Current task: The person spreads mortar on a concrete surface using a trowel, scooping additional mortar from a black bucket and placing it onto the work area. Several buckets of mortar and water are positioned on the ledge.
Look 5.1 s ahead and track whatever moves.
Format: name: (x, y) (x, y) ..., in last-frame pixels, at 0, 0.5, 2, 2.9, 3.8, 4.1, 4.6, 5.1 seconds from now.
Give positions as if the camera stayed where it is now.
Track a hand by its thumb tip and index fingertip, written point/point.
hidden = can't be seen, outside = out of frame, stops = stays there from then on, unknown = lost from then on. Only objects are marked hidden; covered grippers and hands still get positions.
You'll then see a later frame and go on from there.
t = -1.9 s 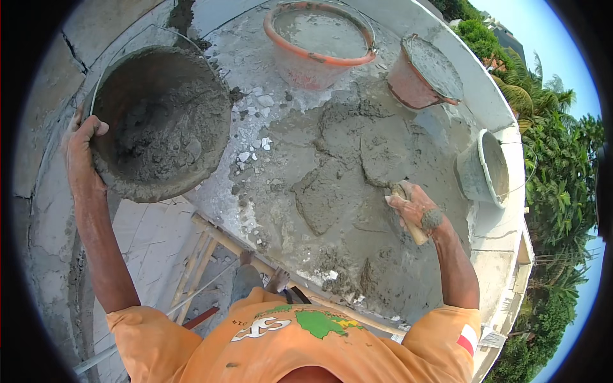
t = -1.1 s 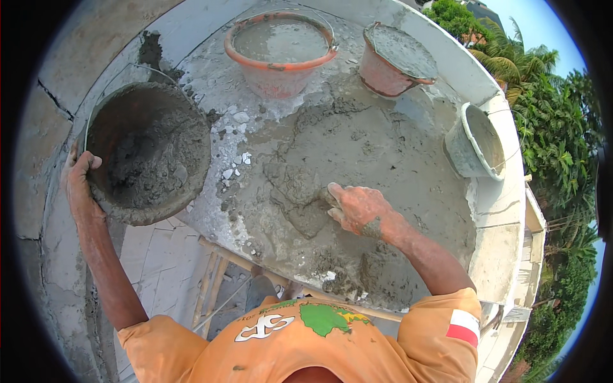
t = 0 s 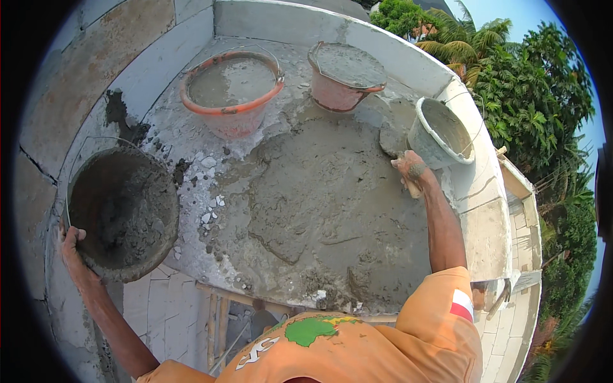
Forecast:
black mortar bucket: (123, 213) (120, 214) (136, 212) (134, 209) (125, 209) (125, 210) (126, 211) (142, 235)
wooden-handled trowel: (397, 151) (379, 161) (258, 197) (136, 219) (324, 285) (309, 273) (328, 255) (355, 259)
left hand: (76, 229)/(71, 213) (72, 227)/(68, 211) (100, 214)/(82, 187) (98, 209)/(82, 183) (71, 205)/(68, 202) (70, 203)/(68, 201) (67, 202)/(67, 200) (79, 206)/(79, 211)
right hand: (390, 168)/(399, 170) (378, 185)/(389, 182) (303, 220)/(292, 191) (166, 215)/(159, 199) (357, 297)/(344, 273) (342, 288)/(339, 285) (363, 277)/(355, 262) (394, 270)/(375, 251)

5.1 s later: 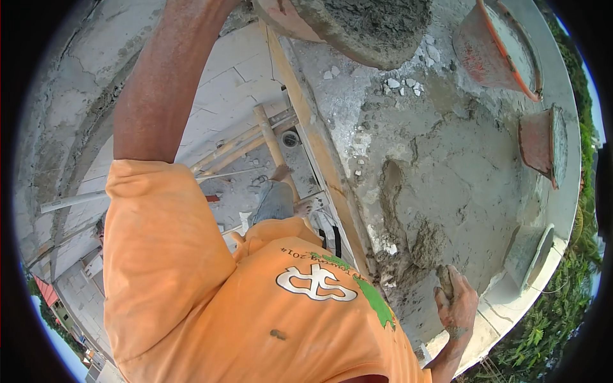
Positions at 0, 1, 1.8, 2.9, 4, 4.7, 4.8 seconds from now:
black mortar bucket: (350, 19) outside outside outside outside outside outside
wooden-handled trowel: (433, 254) (481, 216) (549, 243) (470, 75) (367, 11) (437, 175) (415, 170)
right hand: (441, 294)/(451, 267) (476, 256)/(491, 236) (516, 269)/(531, 271) (492, 140)/(506, 125) (410, 62)/(414, 37) (451, 234)/(463, 210) (434, 224)/(442, 207)

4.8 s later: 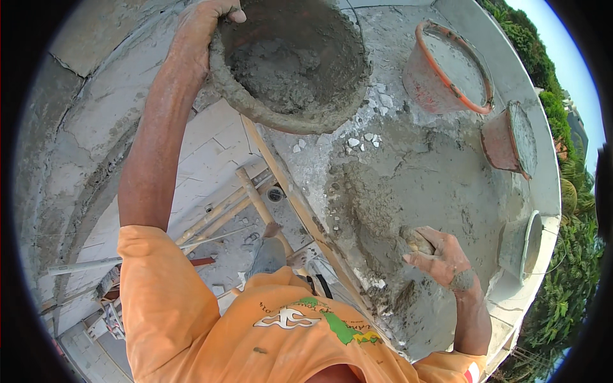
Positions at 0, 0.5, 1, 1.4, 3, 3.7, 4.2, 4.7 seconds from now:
black mortar bucket: (289, 57) (291, 61) (291, 58) (297, 60) hidden (260, 44) (313, 72) (322, 68)
wooden-handled trowel: (385, 215) (393, 195) (423, 179) (375, 166) (418, 311) (453, 319) (411, 127) (318, 102)
left hand: (232, 16)/(231, 16) (234, 17)/(236, 14) (236, 13)/(236, 3) (246, 6)/outside unknown
right hand: (409, 257)/(415, 240) (410, 239)/(419, 222) (438, 215)/(448, 198) (402, 204)/(415, 194) (399, 346)/(420, 338) (430, 345)/(447, 343) (440, 183)/(452, 159) (366, 129)/(367, 121)

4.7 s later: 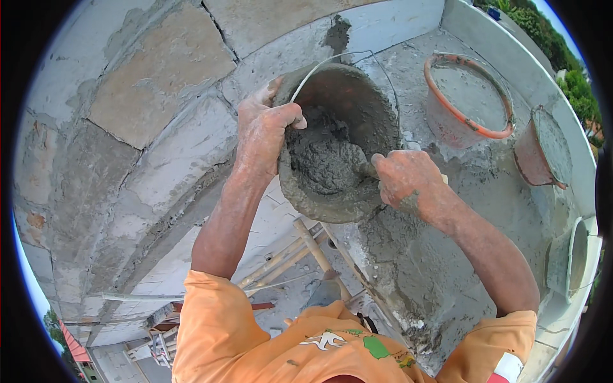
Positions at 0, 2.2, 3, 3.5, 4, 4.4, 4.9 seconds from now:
black mortar bucket: (338, 142) hidden hidden hidden (286, 111) (276, 106) (295, 113)
wooden-handled trowel: (347, 166) (433, 335) (463, 322) (457, 340) (467, 356) (454, 366) (461, 327)
right hand: (392, 184)/(392, 175) (448, 367)/(452, 366) (464, 348)/(472, 336) (463, 363)/(473, 349) outside/(479, 374) outside (457, 363)/(474, 345)

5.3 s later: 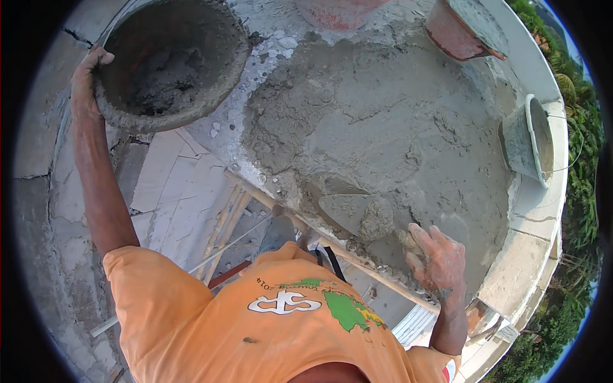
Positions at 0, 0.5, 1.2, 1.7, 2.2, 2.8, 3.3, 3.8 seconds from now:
black mortar bucket: (170, 62) (178, 65) (176, 61) (165, 70) (170, 68) (171, 67) (162, 65) (164, 43)
wooden-handled trowel: (372, 220) (338, 147) (370, 113) (353, 70) (338, 57) (410, 84) (431, 140) (496, 218)
left hand: (108, 51)/(106, 44) (113, 52)/(110, 53) (115, 56)/(117, 40) (106, 87)/(104, 69) (103, 88)/(101, 70) (107, 72)/(104, 70) (102, 66)/(102, 71) (102, 58)/(108, 58)
right hand: (411, 259)/(414, 227) (392, 168)/(383, 142) (407, 151)/(414, 130) (389, 112)/(396, 94) (376, 92)/(382, 80) (427, 128)/(440, 118) (439, 186)/(455, 171) (481, 248)/(496, 246)

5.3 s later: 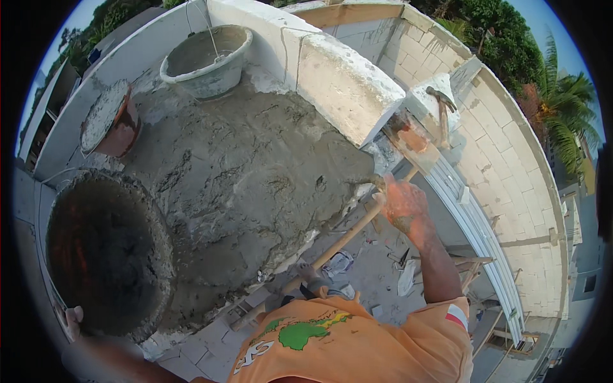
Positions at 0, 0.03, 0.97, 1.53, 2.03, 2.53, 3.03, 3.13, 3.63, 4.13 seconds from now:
black mortar bucket: (109, 255) (108, 251) (165, 220) (189, 207) (153, 214) (136, 226) (113, 259) (108, 263) (98, 273) (96, 265)
wooden-handled trowel: (360, 176) (363, 174) (271, 183) (228, 231) (373, 201) (398, 177) (391, 175) (380, 175) (371, 185) (393, 168)
left hand: (68, 309)/(62, 295) (67, 306)/(62, 293) (126, 255)/(101, 203) (145, 240)/(120, 183) (90, 261)/(71, 226) (77, 278)/(65, 258) (72, 317)/(68, 305) (71, 321)/(67, 310) (68, 318)/(63, 304) (64, 314)/(62, 299)
right hand: (376, 204)/(385, 190) (379, 201)/(389, 187) (342, 200)/(328, 167) (283, 227)/(275, 202) (426, 223)/(420, 192) (440, 188)/(436, 173) (422, 183)/(420, 181) (418, 186)/(417, 177) (406, 212)/(406, 188) (421, 199)/(425, 183)

